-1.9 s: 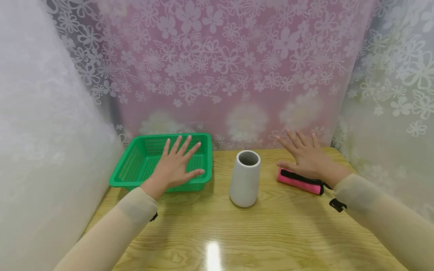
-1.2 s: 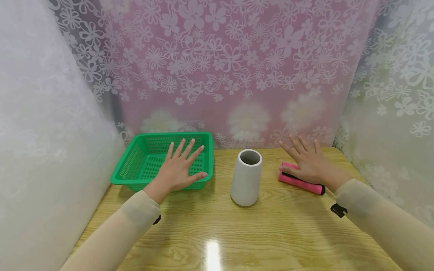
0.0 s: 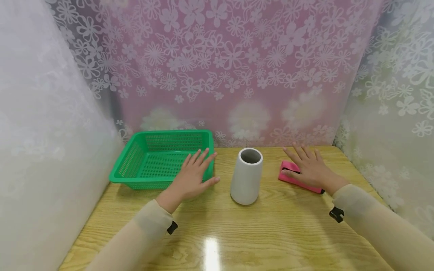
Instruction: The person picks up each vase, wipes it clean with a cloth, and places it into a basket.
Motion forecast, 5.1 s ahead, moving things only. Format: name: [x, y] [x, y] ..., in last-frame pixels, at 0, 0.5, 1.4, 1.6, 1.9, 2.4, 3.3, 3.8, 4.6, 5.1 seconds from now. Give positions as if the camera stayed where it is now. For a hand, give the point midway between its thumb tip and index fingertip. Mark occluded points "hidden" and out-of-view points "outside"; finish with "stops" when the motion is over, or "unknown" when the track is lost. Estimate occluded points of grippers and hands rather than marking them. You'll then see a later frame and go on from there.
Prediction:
left hand: [223, 165] [228, 164] [238, 163] [240, 162] [242, 159] [246, 156] [253, 153] stops

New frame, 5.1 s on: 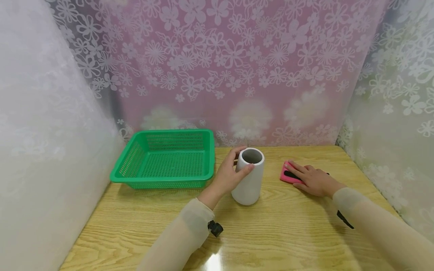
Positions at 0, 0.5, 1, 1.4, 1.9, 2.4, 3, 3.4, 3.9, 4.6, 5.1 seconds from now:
pink cloth with black trim: [302, 177] [302, 178] [301, 180] [301, 182] [300, 181] [299, 171] [289, 164] [278, 159] [272, 159] [263, 159] [264, 159]
right hand: [293, 175] [293, 176] [292, 177] [290, 177] [289, 173] [289, 160] [284, 152] [277, 148] [276, 150] [268, 154] [270, 153]

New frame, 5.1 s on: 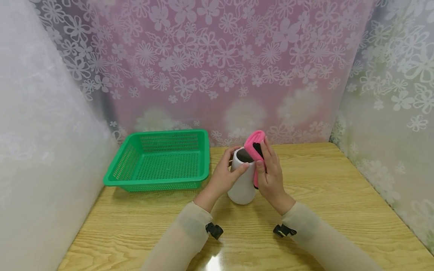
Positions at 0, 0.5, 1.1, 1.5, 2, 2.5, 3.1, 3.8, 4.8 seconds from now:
pink cloth with black trim: [258, 158] [259, 160] [260, 163] [260, 165] [259, 176] [259, 184] [261, 191] [263, 193] [274, 172]
right hand: [264, 152] [266, 151] [268, 151] [269, 151] [264, 157] [261, 162] [259, 167] [259, 168] [276, 151]

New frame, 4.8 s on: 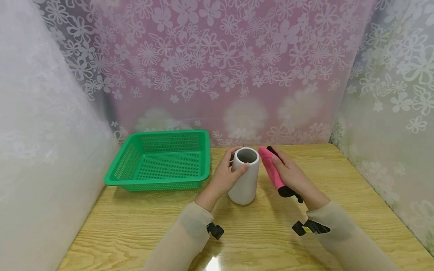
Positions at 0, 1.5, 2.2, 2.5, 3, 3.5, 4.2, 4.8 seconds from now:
pink cloth with black trim: [275, 171] [262, 167] [263, 168] [263, 173] [262, 183] [262, 189] [262, 195] [264, 195]
right hand: [276, 150] [266, 150] [268, 148] [267, 151] [263, 158] [263, 165] [261, 170] [260, 171]

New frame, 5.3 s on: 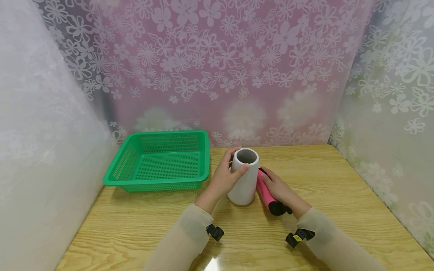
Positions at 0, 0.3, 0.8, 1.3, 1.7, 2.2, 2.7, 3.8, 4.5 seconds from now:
pink cloth with black trim: [268, 192] [271, 185] [276, 174] [276, 166] [273, 163] [267, 161] [261, 161] [260, 165] [261, 169]
right hand: [266, 170] [269, 163] [278, 151] [281, 142] [279, 139] [273, 143] [267, 147] stops

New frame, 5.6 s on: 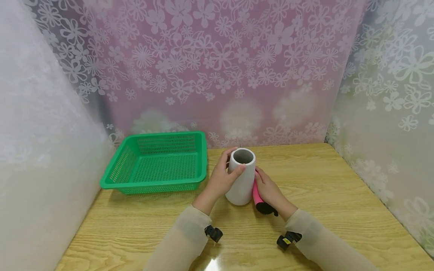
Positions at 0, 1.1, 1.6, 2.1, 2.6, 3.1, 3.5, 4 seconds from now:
pink cloth with black trim: [259, 192] hidden [263, 197] [270, 197] [274, 188] [275, 177] [271, 168] [266, 161]

